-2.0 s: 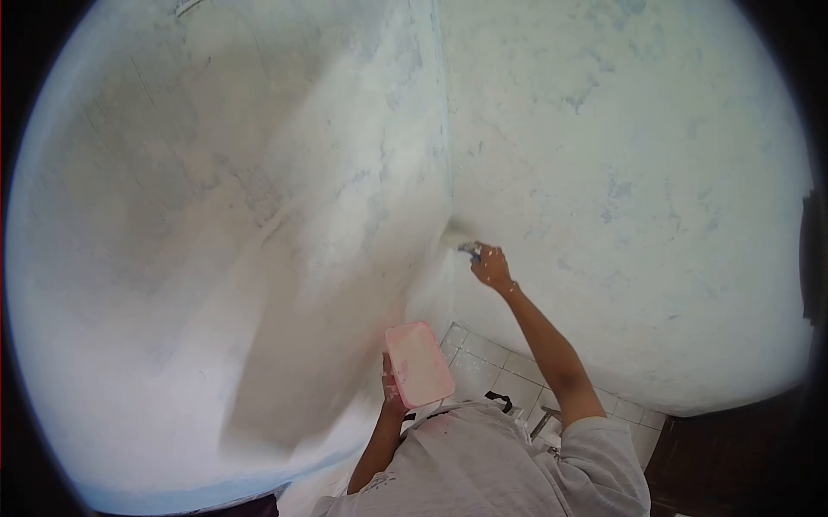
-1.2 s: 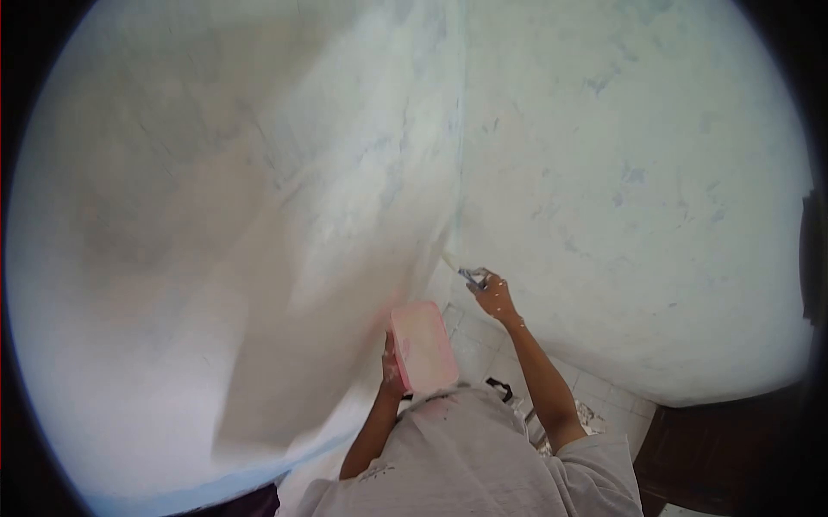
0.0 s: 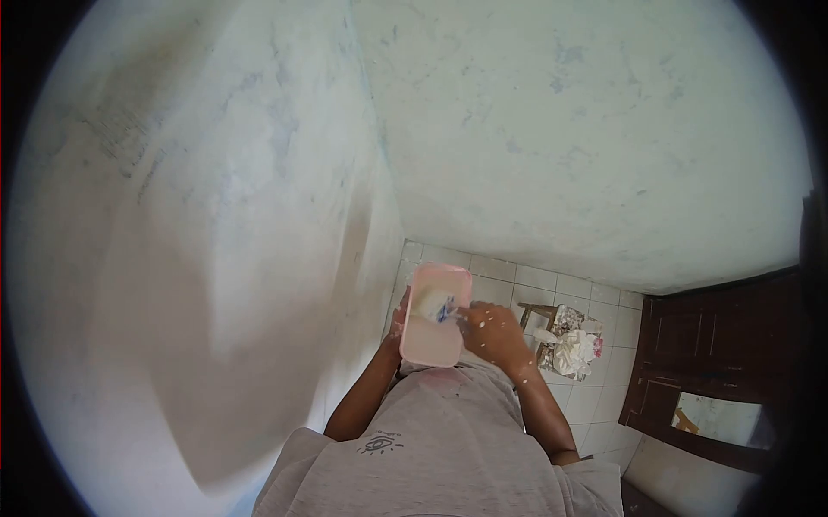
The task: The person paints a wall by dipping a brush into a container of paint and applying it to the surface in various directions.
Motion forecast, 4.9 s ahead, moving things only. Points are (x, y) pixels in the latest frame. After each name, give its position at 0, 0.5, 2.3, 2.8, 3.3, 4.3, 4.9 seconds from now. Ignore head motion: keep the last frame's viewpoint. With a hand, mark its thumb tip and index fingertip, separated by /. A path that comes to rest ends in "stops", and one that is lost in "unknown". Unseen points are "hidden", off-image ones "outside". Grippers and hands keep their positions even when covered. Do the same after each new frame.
blue-handled paintbrush: (446, 310) (460, 331) outside hidden hidden hidden outside
pink plastic paint container: (435, 315) (451, 327) (405, 326) (415, 319) (416, 325) (424, 305) (427, 304)
left hand: (406, 292)/(438, 287) (424, 296)/(450, 290) (370, 312)/(404, 290) (372, 312)/(408, 285) (371, 319)/(408, 289) (378, 300)/(409, 276) (385, 298)/(415, 276)
right hand: (463, 327)/(462, 316) (481, 339)/(477, 329) outside unknown

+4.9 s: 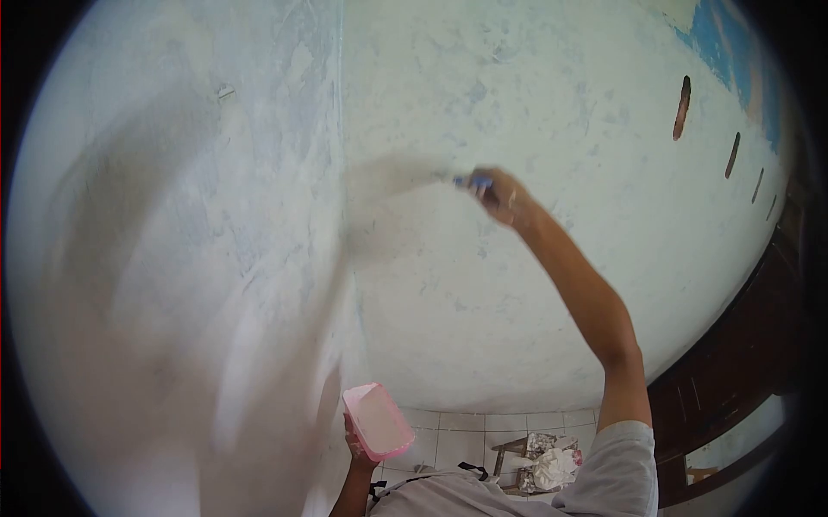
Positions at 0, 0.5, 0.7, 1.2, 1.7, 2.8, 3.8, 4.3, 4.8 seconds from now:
blue-handled paintbrush: (463, 181) (478, 22) (456, 149) (461, 16) (432, 216) (472, 218) (482, 302) (445, 406) (432, 385)
pink plastic paint container: (378, 421) (375, 422) (375, 422) (378, 419) (379, 418) hidden (411, 405) (415, 407) (425, 406)
right hand: (474, 166)/(470, 168) (490, 29)/(481, 24) (455, 154)/(448, 156) (464, 8)/(459, 7) (430, 215)/(424, 219) (479, 223)/(477, 223) (485, 311)/(477, 312) (462, 410)/(465, 403) (447, 395)/(440, 384)

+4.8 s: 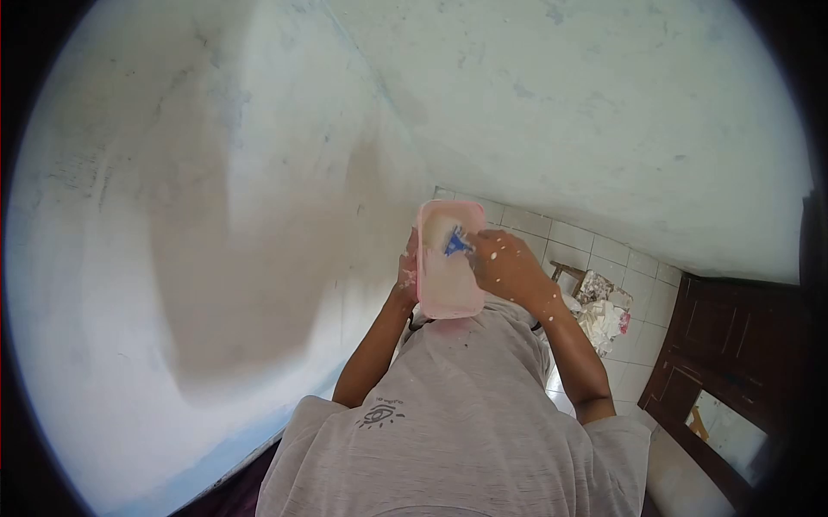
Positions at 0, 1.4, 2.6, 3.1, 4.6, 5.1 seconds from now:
blue-handled paintbrush: (455, 242) (440, 253) (479, 244) (464, 262) (400, 267) (407, 266)
pink plastic paint container: (450, 260) (440, 242) (450, 244) (459, 252) (411, 330) (411, 331)
left hand: (412, 229)/(444, 222) (397, 231)/(423, 215) (406, 226)/(434, 218) (430, 234)/(456, 237) (404, 319)/(422, 317) (403, 319)/(421, 318)
right hand: (471, 261)/(468, 241) (461, 252)/(455, 239) (497, 243)/(502, 242) (476, 270)/(482, 268) (408, 267)/(410, 268) (411, 269)/(417, 270)

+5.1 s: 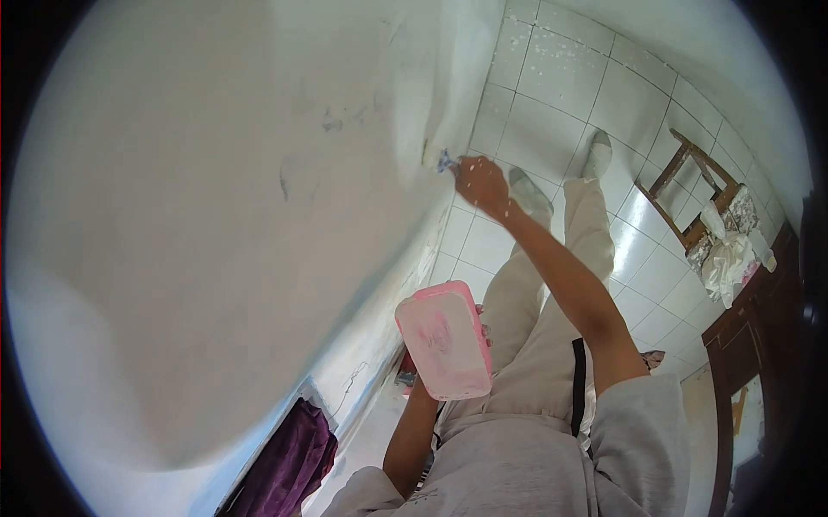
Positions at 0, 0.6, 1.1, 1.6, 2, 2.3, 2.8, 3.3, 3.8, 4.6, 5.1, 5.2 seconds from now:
blue-handled paintbrush: (445, 162) (434, 209) (383, 279) (388, 280) (430, 226) (375, 303) (408, 241) (421, 224) (375, 307) (399, 267) (436, 217) (407, 237)
pink plastic paint container: (444, 340) (436, 381) (418, 405) (409, 405) (408, 405) (403, 408) (401, 407) (399, 408) (414, 403) stops
left hand: (430, 317)/(464, 300) (415, 358)/(467, 353) (405, 387)/(450, 378) (396, 388)/(434, 382) (394, 389)/(428, 380) (390, 396)/(421, 383) (388, 393)/(419, 382) (383, 391)/(414, 378) (408, 386)/(435, 375) stops
right hand: (453, 169)/(463, 169) (439, 215)/(446, 208) (398, 289)/(405, 276) (403, 291)/(414, 281) (433, 234)/(449, 228) (391, 315)/(406, 303) (413, 248)/(433, 243) (427, 230)/(439, 219) (395, 312)/(405, 293) (410, 272)/(422, 267) (446, 233)/(449, 225) (417, 261)/(419, 257)

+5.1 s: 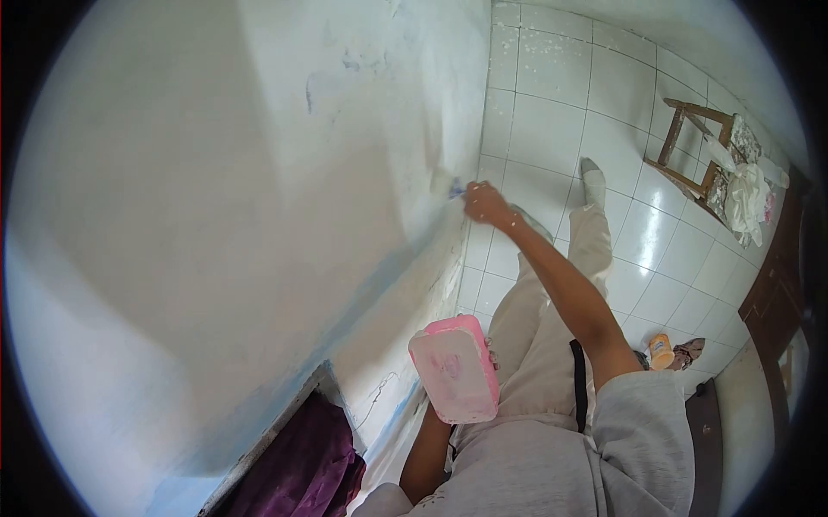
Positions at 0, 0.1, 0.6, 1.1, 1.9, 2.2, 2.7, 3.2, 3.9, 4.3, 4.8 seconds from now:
blue-handled paintbrush: (455, 190) (429, 198) (423, 203) (445, 134) (474, 130) (386, 86) (400, 84) (455, 93) (617, 74) (612, 28) hidden
pink plastic paint container: (454, 370) (455, 370) (454, 374) (457, 368) (463, 358) (447, 366) (439, 364) (444, 365) (451, 310) (358, 217) outside
right hand: (466, 203)/(469, 198) (441, 220)/(443, 217) (439, 210)/(440, 201) (453, 150)/(453, 146) (486, 137)/(492, 131) (407, 104)/(419, 96) (413, 86)/(435, 100) (476, 102)/(493, 119) (635, 93)/(624, 102) (638, 44)/(621, 66) unknown

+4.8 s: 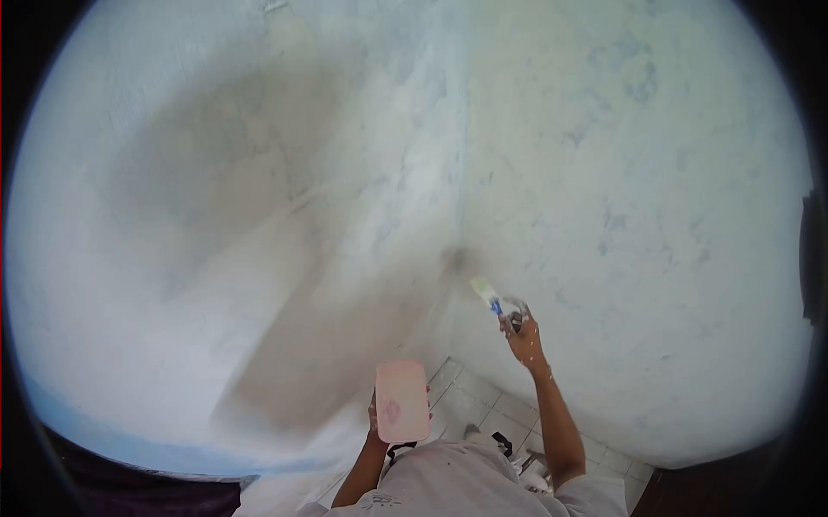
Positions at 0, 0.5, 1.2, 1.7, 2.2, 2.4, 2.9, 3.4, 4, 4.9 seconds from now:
blue-handled paintbrush: (497, 306) (490, 59) (441, 270) outside (431, 202) (464, 11) (400, 127) (419, 123) (425, 329) (438, 368)
pink plastic paint container: (401, 402) (409, 392) (392, 416) (391, 414) (392, 419) (392, 421) (390, 420) (392, 421) (393, 425) (401, 414)
left hand: (376, 391)/(416, 378) (380, 382)/(416, 367) (362, 403)/(401, 392) (364, 398)/(400, 393) (365, 403)/(396, 396) (369, 408)/(400, 399) (366, 411)/(397, 399) (367, 413)/(402, 400) (365, 410)/(403, 396) (376, 407)/(393, 394)
right hand: (503, 316)/(506, 304) (509, 77)/(505, 61) (461, 275)/(455, 254) outside (458, 215)/(441, 190) (482, 34)/(494, 32) (412, 150)/(411, 124) (439, 136)/(456, 104) (438, 335)/(430, 319) (443, 383)/(441, 372)

